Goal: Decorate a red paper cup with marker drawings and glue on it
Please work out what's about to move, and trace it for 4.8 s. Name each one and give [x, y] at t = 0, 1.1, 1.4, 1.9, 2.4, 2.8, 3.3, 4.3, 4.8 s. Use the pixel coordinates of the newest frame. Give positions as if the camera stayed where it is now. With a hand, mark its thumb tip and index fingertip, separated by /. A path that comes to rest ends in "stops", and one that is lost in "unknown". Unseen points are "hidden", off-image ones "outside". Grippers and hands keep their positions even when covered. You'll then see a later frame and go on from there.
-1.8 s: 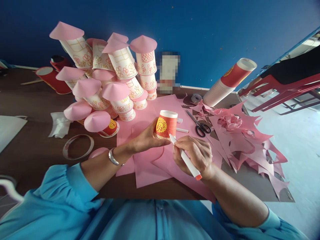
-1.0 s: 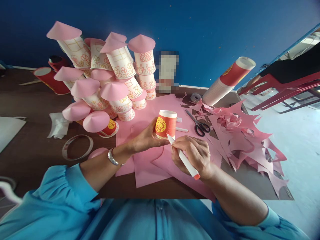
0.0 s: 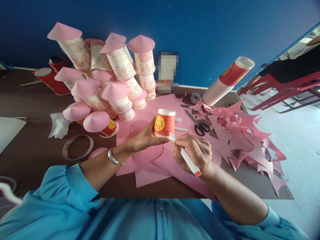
white marker with red end: [185, 155] [192, 144] [188, 148] [184, 151] stops
left hand: [177, 141]/[180, 122] [168, 133]/[171, 123] [169, 139]/[176, 118] [171, 139]/[175, 120] [171, 140]/[177, 119] [172, 140]/[176, 120] stops
right hand: [178, 142]/[175, 149] [179, 137]/[180, 132] [176, 140]/[175, 136] [174, 144]/[172, 142] [176, 142]/[172, 145] stops

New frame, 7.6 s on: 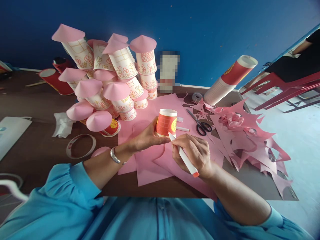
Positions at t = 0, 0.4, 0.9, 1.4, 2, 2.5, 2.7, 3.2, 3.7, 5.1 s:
red paper cup with yellow emblem: [166, 123] [167, 123] [167, 123] [166, 123] [166, 122] [165, 122] [166, 122] [165, 120] [164, 118] [164, 115]
white marker with red end: [183, 155] [183, 155] [182, 155] [184, 155] [185, 154] [185, 153] [189, 154] [195, 134] [188, 129] [185, 135]
left hand: [175, 142]/[178, 120] [175, 142]/[181, 119] [175, 141]/[180, 119] [174, 140]/[177, 120] [174, 140]/[179, 122] [174, 139]/[179, 121] [174, 140]/[178, 120] [170, 136]/[168, 116] [172, 136]/[162, 113] [165, 126]/[166, 113]
right hand: [176, 142]/[172, 148] [176, 142]/[172, 147] [175, 142]/[172, 149] [177, 142]/[172, 148] [178, 141]/[173, 146] [179, 140]/[174, 146] [180, 140]/[176, 144] [185, 130]/[180, 124] [176, 132]/[176, 120] [174, 137]/[170, 129]

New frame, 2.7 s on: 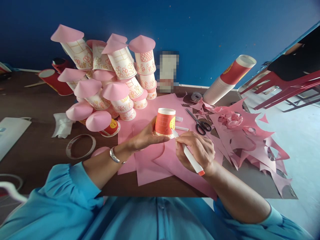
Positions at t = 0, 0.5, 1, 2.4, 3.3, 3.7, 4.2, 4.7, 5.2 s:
red paper cup with yellow emblem: [165, 122] [164, 119] [164, 118] [163, 114] [164, 119] stops
white marker with red end: [188, 153] [195, 133] [187, 128] [185, 135] [188, 150] [186, 150] stops
left hand: [173, 140]/[178, 119] [169, 135]/[167, 116] [171, 136]/[161, 112] [164, 126]/[165, 112] [172, 137]/[175, 119] [173, 139]/[173, 119] [173, 140]/[175, 120] stops
right hand: [179, 140]/[175, 143] [184, 129]/[179, 123] [175, 131]/[176, 119] [173, 136]/[169, 128] [176, 141]/[175, 143] [175, 140]/[174, 143] [175, 140]/[173, 141] [175, 141]/[173, 142] [175, 141]/[174, 144]

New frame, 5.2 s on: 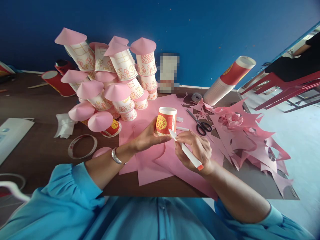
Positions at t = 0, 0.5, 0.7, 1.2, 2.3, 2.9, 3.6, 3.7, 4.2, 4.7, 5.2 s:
white marker with red end: [186, 149] [185, 149] [187, 148] [187, 149] [184, 150] [184, 151] [186, 149] [186, 149] [193, 143] [194, 138] [192, 149]
left hand: [174, 140]/[177, 121] [174, 140]/[177, 120] [174, 139]/[178, 121] [174, 139]/[178, 121] [174, 140]/[174, 120] [173, 139]/[171, 121] [173, 136]/[174, 122] [173, 137]/[175, 122] [171, 135]/[173, 119] [169, 130]/[173, 123] [172, 136]/[175, 120]
right hand: [176, 141]/[175, 144] [176, 139]/[174, 142] [178, 139]/[175, 141] [179, 138]/[176, 141] [176, 139]/[174, 145] [176, 141]/[173, 145] [178, 138]/[174, 143] [178, 137]/[174, 142] [182, 136]/[183, 132] [183, 135]/[184, 127] [179, 141]/[178, 139]

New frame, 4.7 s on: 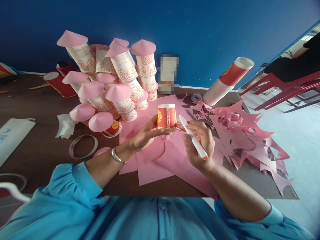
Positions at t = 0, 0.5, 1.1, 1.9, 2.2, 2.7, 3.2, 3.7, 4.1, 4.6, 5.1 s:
white marker with red end: [194, 138] [191, 149] [187, 151] [189, 151] [188, 150] [187, 151] stops
left hand: [169, 130]/[173, 123] [171, 135]/[175, 120] [170, 138]/[174, 121] [172, 139]/[178, 119] stops
right hand: [182, 135]/[184, 127] [178, 140]/[177, 139] [176, 140]/[175, 143] [178, 140]/[176, 143] [178, 140]/[175, 143] [178, 141]/[175, 143] stops

